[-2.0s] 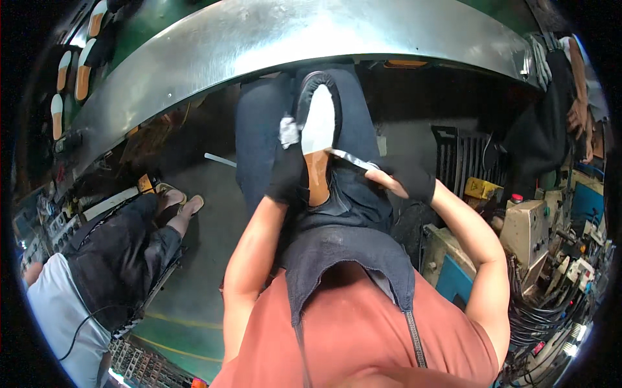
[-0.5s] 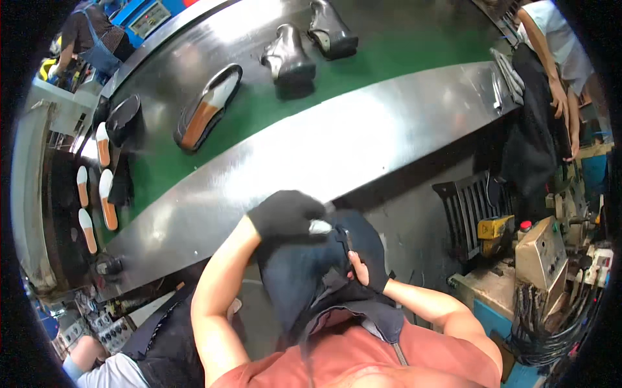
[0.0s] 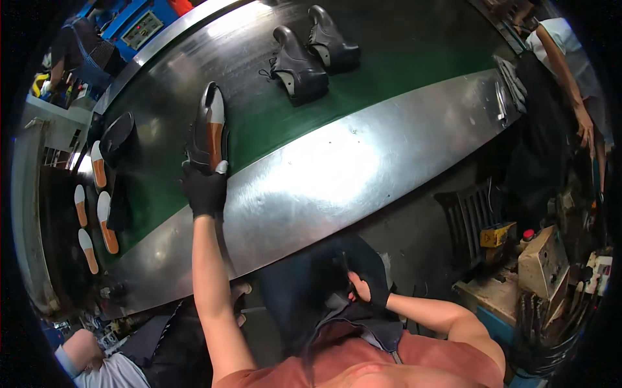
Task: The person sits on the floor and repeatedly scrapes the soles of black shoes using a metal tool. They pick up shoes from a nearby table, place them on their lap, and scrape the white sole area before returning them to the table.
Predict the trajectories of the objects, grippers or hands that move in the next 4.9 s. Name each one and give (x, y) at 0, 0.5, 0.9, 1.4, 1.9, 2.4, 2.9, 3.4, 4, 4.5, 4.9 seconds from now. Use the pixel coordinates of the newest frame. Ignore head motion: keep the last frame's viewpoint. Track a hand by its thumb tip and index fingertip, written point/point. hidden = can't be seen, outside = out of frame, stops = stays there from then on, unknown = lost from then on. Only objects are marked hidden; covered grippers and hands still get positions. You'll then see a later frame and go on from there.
metal lasting pliers: (346, 272) (364, 273) (374, 302) (325, 309) (340, 321) (353, 333) (351, 283) (349, 298) (356, 314) (353, 316) (347, 323)
black shoe with white and tan sole: (209, 128) (239, 289) (319, 342) (311, 329) (328, 351) (318, 324) (325, 305) (330, 305) (328, 307) (327, 301) (320, 294)
left hand: (218, 167)/(192, 162) (206, 312)/(196, 295) (310, 308)/(306, 293) (265, 279)/(301, 274) (310, 347)/(306, 318) (298, 306)/(306, 294) (324, 306)/(308, 295) (322, 301)/(313, 282) (348, 323)/(313, 306) (341, 323)/(334, 309) (339, 309)/(320, 300)
right hand: (349, 273)/(347, 290) (370, 276)/(360, 294) (379, 317)/(373, 326) (330, 314)/(327, 329) (374, 359)/(371, 347) (347, 345)/(345, 334) (356, 292)/(354, 289) (361, 306)/(376, 307) (371, 320)/(378, 310) (364, 320)/(373, 309) (364, 331)/(377, 317)

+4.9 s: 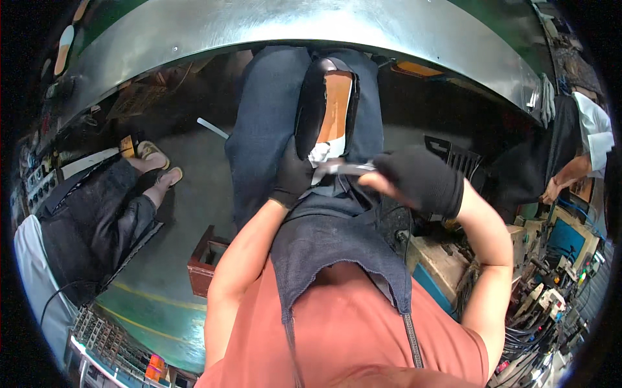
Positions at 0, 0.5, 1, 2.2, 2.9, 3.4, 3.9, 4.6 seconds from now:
metal lasting pliers: (345, 169) (363, 174) (322, 189) (340, 155) (318, 182) (341, 136) (296, 216) (338, 132)
black shoe with white and tan sole: (328, 116) (339, 122) (341, 124) (323, 117) (307, 110) (314, 115) (314, 112) (325, 118)
left hand: (327, 160)/(310, 139) (322, 160)/(314, 142) (333, 183)/(304, 139) (297, 128)/(328, 134) (293, 126)/(290, 116) (296, 122)/(309, 122) (318, 148)/(306, 108) (325, 132)/(324, 124)
right hand: (367, 185)/(383, 178) (378, 191)/(384, 192) (339, 213)/(352, 193) (356, 163)/(368, 160) (342, 188)/(349, 178) (361, 146)/(372, 142) (324, 202)/(329, 178) (377, 165)/(365, 151)

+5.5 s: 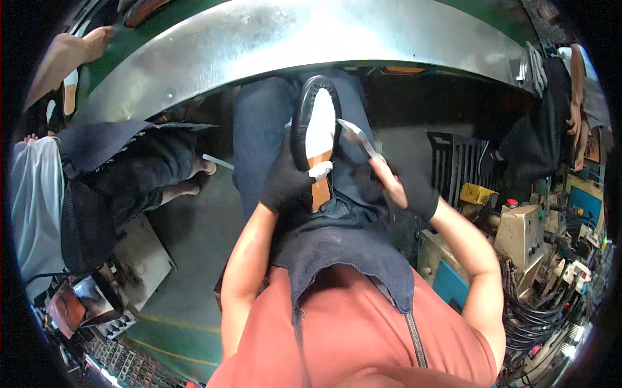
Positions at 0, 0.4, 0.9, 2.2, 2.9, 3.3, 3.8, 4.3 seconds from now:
metal lasting pliers: (362, 141) (358, 172) (345, 132) (380, 144) (308, 138) hidden hidden hidden
black shoe with white and tan sole: (317, 138) (312, 39) outside outside hidden hidden hidden hidden
black shoe with white and tan sole: hidden outside outside (307, 154) (297, 148) (310, 215) (314, 218) (312, 197)
left hand: (328, 168)/(303, 124) (308, 15)/(324, 21) outside (316, 124)/(314, 94) (272, 85)/(310, 101) (311, 230)/(279, 169) (285, 195)/(299, 160) (284, 163)/(294, 147)
right hand: (372, 159)/(371, 173) (362, 178)/(355, 194) (350, 133)/(341, 158) (386, 163)/(366, 183) (311, 153)/(309, 179) (334, 257)/(320, 242) (338, 257)/(328, 235) (334, 233)/(335, 206)

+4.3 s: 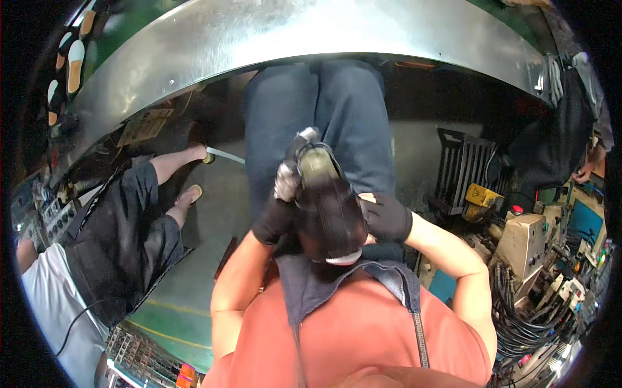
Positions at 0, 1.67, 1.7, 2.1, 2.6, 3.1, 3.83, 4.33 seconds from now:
metal lasting pliers: hidden (351, 179) (351, 180) (346, 181) (353, 180) (332, 212) (364, 168) (362, 161)
black shoe with white and tan sole: (328, 202) (323, 141) (323, 142) (331, 136) (324, 139) (335, 138) (354, 135) (332, 129)
left hand: (299, 165)/(310, 146) (299, 183)/(305, 169) (292, 182)/(308, 175) (317, 163)/(325, 157) (318, 186)/(318, 178) (340, 195)/(326, 166) (341, 180)/(326, 149) (333, 176)/(310, 144)
right hand: (351, 244)/(354, 216) (363, 191)/(366, 189) (364, 194)/(368, 194) (360, 192)/(371, 187) (371, 194)/(377, 189) (356, 210)/(364, 195) (383, 185)/(394, 186) (379, 172)/(387, 165)

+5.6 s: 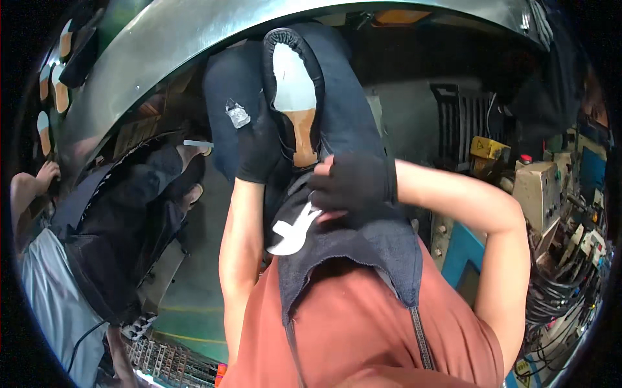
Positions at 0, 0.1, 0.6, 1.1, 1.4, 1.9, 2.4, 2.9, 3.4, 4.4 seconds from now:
metal lasting pliers: (296, 228) (307, 154) (304, 108) (315, 97) (266, 224) (338, 125) (300, 91) (309, 98) (325, 86) (324, 90)
black shoe with white and tan sole: (294, 97) (293, 93) (297, 95) (293, 93) (295, 89) (295, 97) (298, 97) (310, 97) (316, 95) outside
left hand: (272, 124)/(266, 98) (269, 126)/(259, 99) (315, 131)/(258, 95) (280, 89)/(266, 78) (274, 101)/(274, 88) (265, 84)/(268, 79) (299, 103)/(274, 80) (315, 119)/(267, 71) (319, 116)/(266, 74) unknown
right hand: (324, 189)/(329, 173) (327, 159)/(334, 148) (327, 117)/(349, 108) (338, 108)/(357, 100) (292, 193)/(306, 168) (355, 140)/(371, 139) (322, 109)/(336, 102) (325, 115)/(337, 122) (330, 113)/(330, 123) (330, 86)/(323, 118)

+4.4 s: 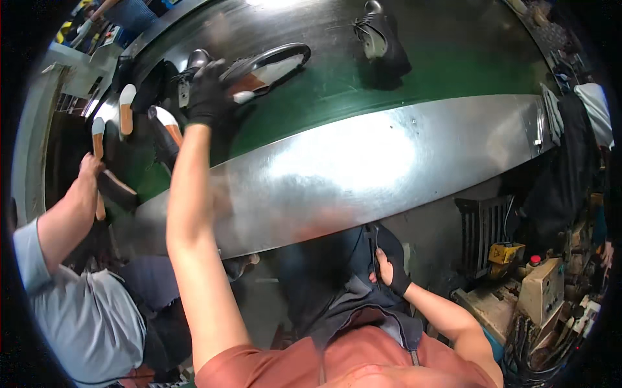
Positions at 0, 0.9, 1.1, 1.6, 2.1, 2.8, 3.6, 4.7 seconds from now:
metal lasting pliers: (374, 250) (391, 265) (399, 268) (359, 297) (367, 293) (352, 286) hidden (377, 268)
black shoe with white and tan sole: (264, 74) (279, 281) (321, 327) (342, 304) (348, 304) (338, 304) (360, 344) (352, 282)
left hand: (254, 90)/(233, 68) (242, 307)/(220, 271) (309, 324)/(295, 301) (322, 269)/(342, 262) (332, 269)/(353, 265) (321, 276)/(343, 265) (343, 342)/(355, 336) (345, 298)/(333, 285)
right hand: (379, 249)/(371, 272) (397, 273)/(383, 283) (401, 286)/(387, 294) (367, 308)/(352, 311) (375, 302)/(363, 307) (355, 305)/(355, 312) (382, 358)/(376, 346) (383, 280)/(381, 281)

